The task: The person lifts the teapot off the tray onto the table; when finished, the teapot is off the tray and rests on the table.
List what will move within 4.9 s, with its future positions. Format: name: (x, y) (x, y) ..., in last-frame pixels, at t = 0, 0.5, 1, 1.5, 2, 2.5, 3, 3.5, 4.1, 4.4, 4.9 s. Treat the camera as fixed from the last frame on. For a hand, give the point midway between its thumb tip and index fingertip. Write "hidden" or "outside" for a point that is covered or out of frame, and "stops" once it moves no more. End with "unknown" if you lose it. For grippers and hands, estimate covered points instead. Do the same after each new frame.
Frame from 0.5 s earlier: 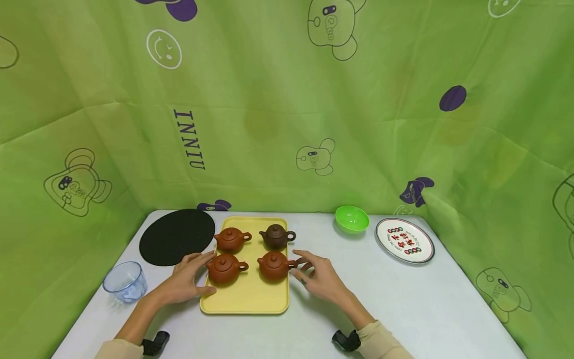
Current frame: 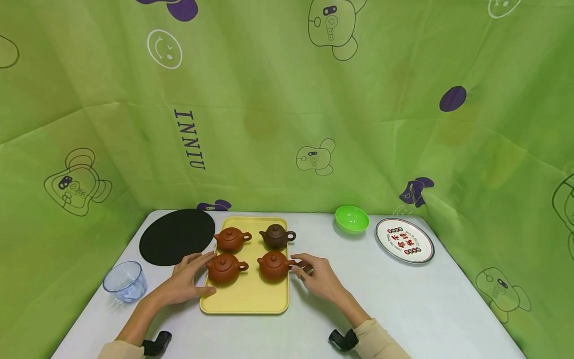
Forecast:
reddish-brown clay teapot: (274, 265) (274, 265) (274, 265) (274, 266) (275, 263) (288, 256) (303, 249) (314, 245) stops
right hand: (291, 265) (289, 266) (289, 265) (289, 265) (291, 263) (305, 254) (320, 247) (330, 243) stops

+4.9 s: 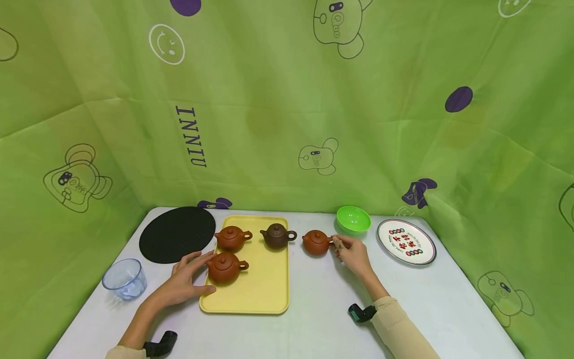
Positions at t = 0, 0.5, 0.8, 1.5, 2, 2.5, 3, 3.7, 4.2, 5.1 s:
reddish-brown clay teapot: (224, 267) (224, 267) (224, 267) (224, 267) (224, 267) (224, 267) (224, 267) (224, 267) (226, 268) (264, 259)
right hand: (333, 239) (335, 235) (329, 232) (289, 245) (261, 257) (244, 265) (240, 266) (238, 266) (240, 265) (280, 255)

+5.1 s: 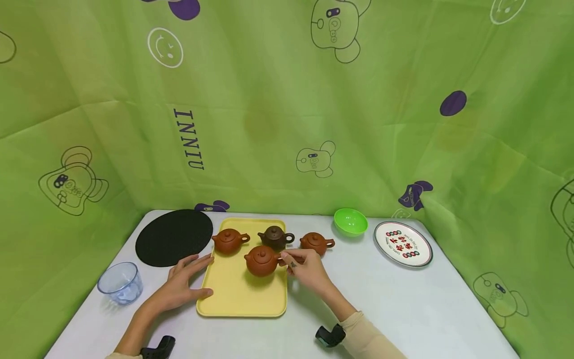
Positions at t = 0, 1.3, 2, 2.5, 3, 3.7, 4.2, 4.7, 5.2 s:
reddish-brown clay teapot: (262, 261) (316, 265) (335, 263) (345, 258) (348, 254) stops
right hand: (278, 258) (333, 263) (354, 261) (365, 255) (368, 251) (370, 247) (370, 247) (369, 240) (351, 237)

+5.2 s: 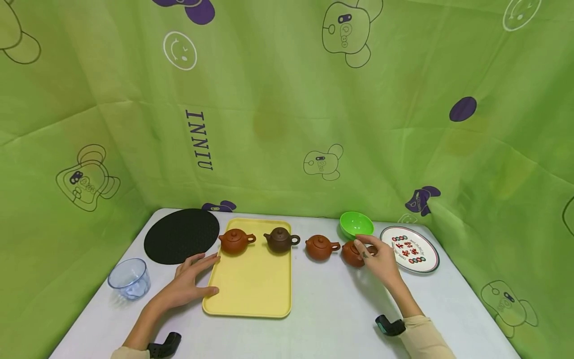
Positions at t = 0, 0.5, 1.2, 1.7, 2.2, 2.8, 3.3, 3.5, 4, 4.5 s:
right hand: (356, 241) (332, 240) (307, 235) (297, 238) (292, 238) (291, 238) (291, 237) (291, 236) (290, 235) (295, 241)

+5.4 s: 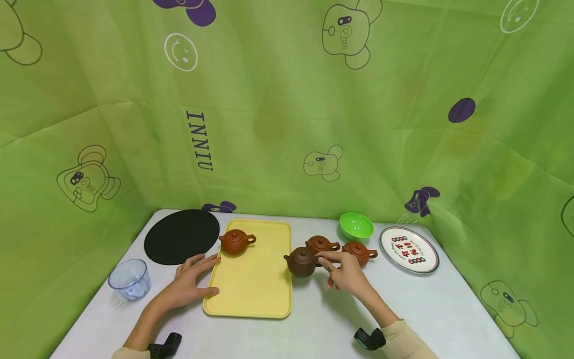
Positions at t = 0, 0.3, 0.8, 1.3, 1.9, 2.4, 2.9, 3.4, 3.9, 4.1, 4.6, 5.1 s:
dark brown clay teapot: (301, 262) (310, 267) (319, 272) stops
right hand: (317, 259) (326, 266) (336, 271) (337, 272) (337, 272) (337, 271) (338, 262) (318, 253) (290, 248) (282, 243) (268, 239) (261, 236)

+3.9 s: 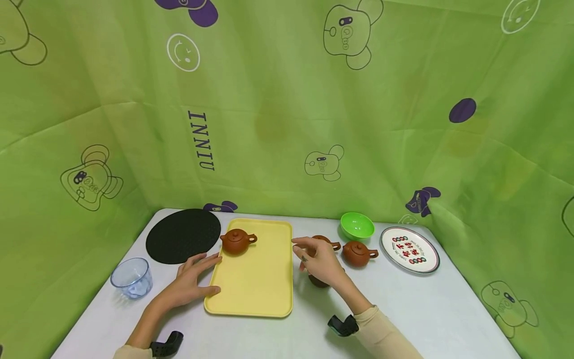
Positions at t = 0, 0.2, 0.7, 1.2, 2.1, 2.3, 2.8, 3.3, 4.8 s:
reddish-brown clay teapot: (236, 241) (236, 241) (236, 241) (236, 241) (236, 241) (236, 241) (236, 241) (238, 242) (277, 244)
right hand: (291, 247) (283, 242) (269, 238) (262, 235) (250, 236) (249, 237) (248, 237) (251, 236) (293, 238)

